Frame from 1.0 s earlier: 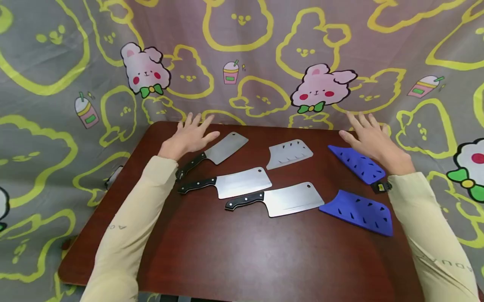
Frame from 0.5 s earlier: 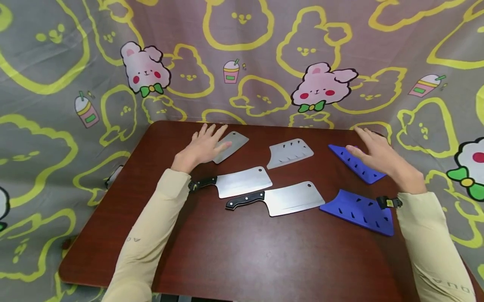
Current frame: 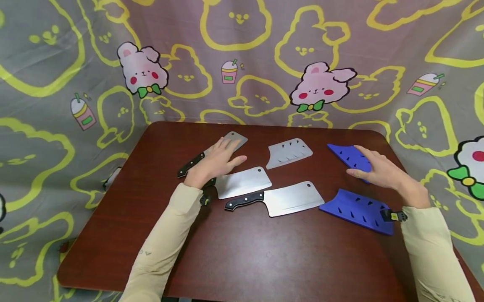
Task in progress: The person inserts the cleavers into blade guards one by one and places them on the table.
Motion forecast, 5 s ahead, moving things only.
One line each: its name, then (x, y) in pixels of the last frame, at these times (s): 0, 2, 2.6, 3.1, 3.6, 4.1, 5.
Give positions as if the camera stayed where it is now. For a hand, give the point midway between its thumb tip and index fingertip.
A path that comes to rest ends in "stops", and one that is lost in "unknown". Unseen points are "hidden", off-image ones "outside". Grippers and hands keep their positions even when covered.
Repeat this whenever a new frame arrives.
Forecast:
large steel cleaver with black handle: (278, 200) (277, 198) (269, 183) (265, 169) (260, 155) (259, 150) (262, 149)
large blue blade guard: (359, 211) (362, 208) (366, 190) (365, 174) (357, 160) (343, 158) (342, 155)
left hand: (242, 148) (250, 196) (246, 183) (244, 169) (237, 158) (235, 155) (240, 155)
right hand: (352, 158) (378, 207) (383, 183) (377, 156) (374, 139) (364, 135) (365, 132)

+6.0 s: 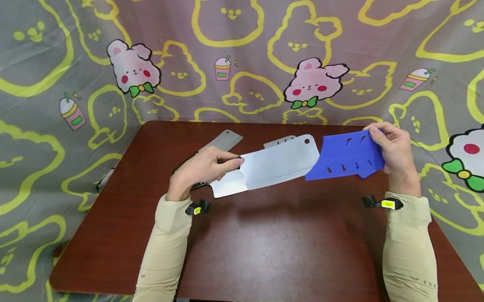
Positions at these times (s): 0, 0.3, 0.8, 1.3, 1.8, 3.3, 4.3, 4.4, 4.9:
large steel cleaver with black handle: (262, 167) (263, 175) (264, 177) (261, 174) (261, 172) (265, 172) stops
large blue blade guard: (347, 155) (344, 163) (340, 165) (338, 162) (336, 162) (334, 161) (301, 171) stops
left hand: (241, 167) (241, 171) (244, 173) (242, 170) (242, 166) (249, 164) (259, 168) stops
right hand: (369, 129) (365, 131) (361, 133) (358, 132) (358, 132) (355, 133) (317, 143) (313, 143) (312, 144)

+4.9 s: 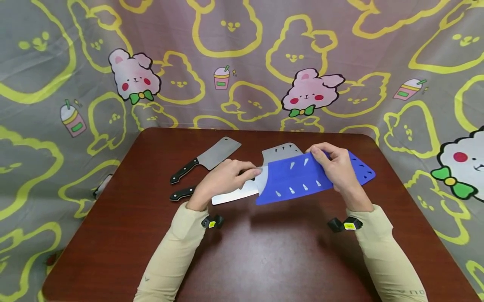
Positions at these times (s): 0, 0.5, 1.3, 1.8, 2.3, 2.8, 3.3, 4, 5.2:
large steel cleaver with black handle: (265, 181) (272, 187) (277, 204) (279, 211) stops
large blue blade guard: (297, 178) (300, 188) (300, 206) (303, 213) stops
medium blue blade guard: (361, 169) (361, 169) (361, 169) (361, 169) (361, 169) (361, 169) (361, 169) (344, 164) (345, 165)
left hand: (259, 176) (263, 186) (266, 204) (265, 201) (233, 188) (220, 181) (211, 184) (203, 189) (201, 183)
right hand: (309, 150) (310, 169) (309, 188) (312, 190) (323, 179) (336, 172) (339, 167) (354, 168) (364, 167)

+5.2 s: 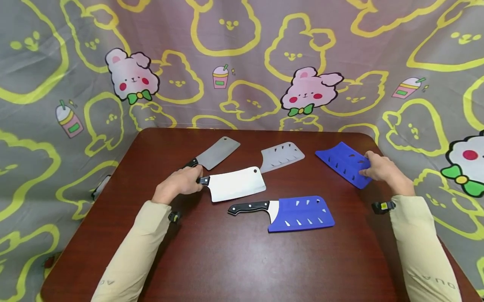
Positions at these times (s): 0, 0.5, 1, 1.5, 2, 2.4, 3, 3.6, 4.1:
medium steel cleaver with black handle: (223, 186) (228, 182) (238, 171) (236, 157) (235, 147) (238, 146) (241, 149) (243, 161) (244, 175)
medium blue blade guard: (346, 164) (342, 156) (340, 153) (330, 147) (322, 146) (320, 148) (319, 147) (323, 149) (322, 157)
left hand: (200, 183) (207, 179) (224, 170) (218, 161) (215, 154) (217, 153) (222, 154) (221, 166) (227, 175)
right hand: (364, 166) (354, 151) (355, 140) (352, 129) (355, 125) (351, 125) (350, 124) (355, 124) (345, 128)

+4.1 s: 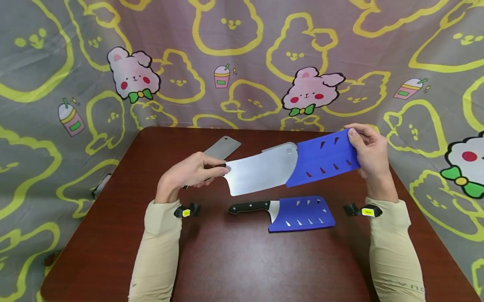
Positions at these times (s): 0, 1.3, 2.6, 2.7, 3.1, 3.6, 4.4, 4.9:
medium steel cleaver with black handle: (246, 174) (260, 175) (270, 181) (270, 181) stops
medium blue blade guard: (325, 157) (303, 165) (296, 179) (296, 179) (292, 181) stops
translucent white blade guard: (274, 148) (274, 148) (274, 148) (274, 148) (274, 148) (274, 148) (274, 148) (286, 156)
left hand: (228, 175) (248, 171) (254, 182) (254, 183) (254, 183) (253, 182) (243, 172) (223, 165)
right hand: (347, 129) (320, 136) (306, 159) (305, 162) (300, 168) (299, 167) (299, 159) (293, 151)

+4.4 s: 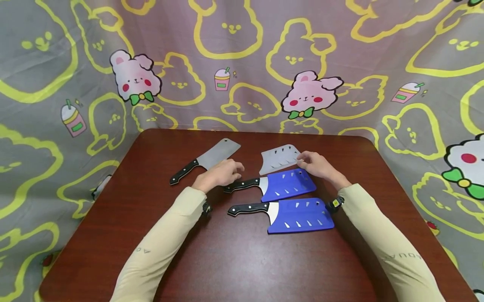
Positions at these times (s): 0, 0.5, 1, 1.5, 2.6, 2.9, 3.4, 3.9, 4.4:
small steel cleaver with black handle: (209, 159) (209, 159) (209, 159) (210, 159) (210, 158) (211, 157) (215, 153) (222, 146) (232, 137)
translucent white blade guard: (281, 158) (282, 157) (281, 159) (285, 158) (299, 156) (301, 154) (302, 150) (311, 146) (311, 143)
left hand: (242, 173) (223, 166) (209, 164) (196, 167) (187, 172) (189, 172) (195, 165) (206, 161) (212, 151)
right hand: (298, 161) (292, 153) (285, 155) (292, 156) (308, 154) (311, 153) (314, 147) (325, 135) (335, 127)

